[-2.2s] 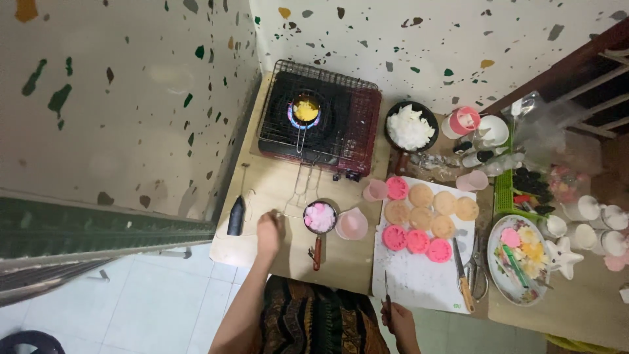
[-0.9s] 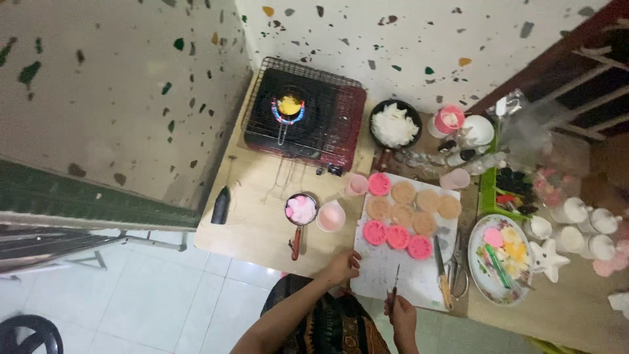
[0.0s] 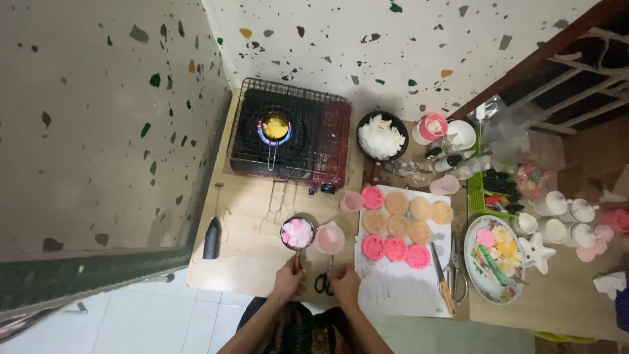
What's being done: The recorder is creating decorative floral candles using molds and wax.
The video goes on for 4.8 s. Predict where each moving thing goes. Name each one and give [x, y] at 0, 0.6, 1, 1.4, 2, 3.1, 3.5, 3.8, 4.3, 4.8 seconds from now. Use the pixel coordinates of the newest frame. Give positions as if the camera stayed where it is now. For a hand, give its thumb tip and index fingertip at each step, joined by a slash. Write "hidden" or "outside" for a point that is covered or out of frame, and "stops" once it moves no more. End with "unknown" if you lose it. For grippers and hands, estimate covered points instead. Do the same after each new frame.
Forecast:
small wooden-handled pan of pink wax: [297, 234] [266, 234] [251, 224] [246, 220] stops
pink plastic measuring cup with spout: [330, 238] [341, 227] stops
left hand: [303, 270]/[298, 260] [263, 273]/[266, 259] [247, 263]/[249, 249] [249, 252]/[238, 249] [275, 164]/[278, 178] [262, 168]/[270, 173] [247, 173]/[250, 181] [282, 178]/[282, 173] [383, 242]/[380, 239] [239, 214]/[242, 210]
right hand: [327, 271]/[340, 267] [329, 240]/[345, 225] [343, 259]/[349, 253] [328, 257]/[327, 257] [363, 281]/[359, 283] [366, 281]/[365, 277] [425, 297]/[426, 298] [442, 297]/[436, 297] [505, 286]/[508, 279] [520, 288]/[514, 290]

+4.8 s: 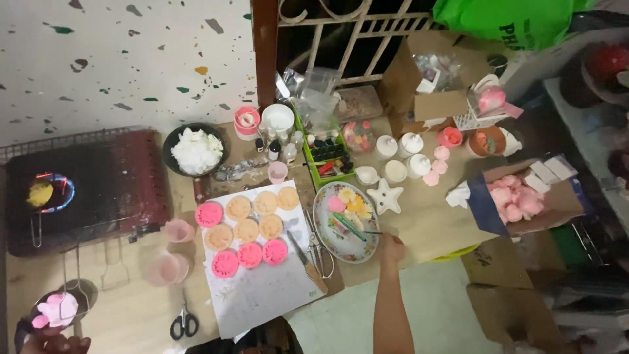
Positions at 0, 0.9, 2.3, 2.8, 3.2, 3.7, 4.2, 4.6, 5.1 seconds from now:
small metal melting pot of yellow wax: [41, 194] [41, 194] [19, 194] [6, 194] [7, 195] outside outside outside outside
thin metal spoon: [370, 232] [56, 233] outside outside outside outside outside outside outside
left hand: [17, 320]/[26, 311] [67, 263]/[112, 253] [53, 246]/[55, 242] [47, 248]/[54, 245] [50, 247]/[59, 246] [47, 249]/[55, 245] [47, 250]/[54, 247] [47, 250]/[56, 247] [53, 248]/[60, 246]
right hand: [385, 233]/[383, 236] [175, 181]/[171, 175] outside outside/[3, 173] [26, 176]/[30, 175] outside outside outside outside

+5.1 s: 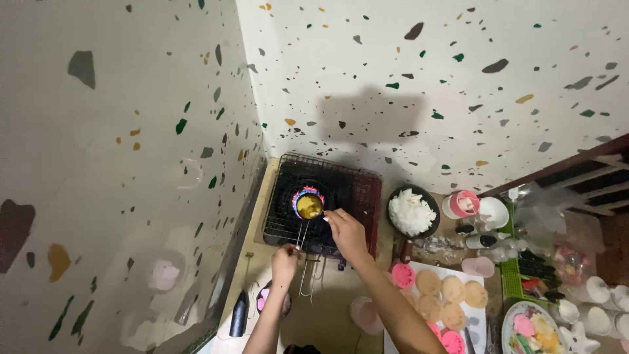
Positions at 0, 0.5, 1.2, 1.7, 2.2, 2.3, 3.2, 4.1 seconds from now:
small metal melting pot of yellow wax: [310, 206] [310, 206] [320, 222] stops
thin metal spoon: [320, 213] [323, 214] [424, 314] outside [390, 312] [359, 313] [339, 298] [339, 298]
left hand: [296, 250]/[298, 250] [296, 249]/[297, 249] [257, 262]/[259, 269] [281, 303]/[283, 297] [308, 326]/[314, 321] [301, 335]/[304, 330] outside/[378, 345] [368, 347]/[366, 340]
right hand: [329, 218]/[327, 212] [331, 221]/[330, 215] [428, 274]/[426, 278] outside [403, 319]/[399, 312] [371, 315]/[370, 306] [356, 346]/[347, 325] outside

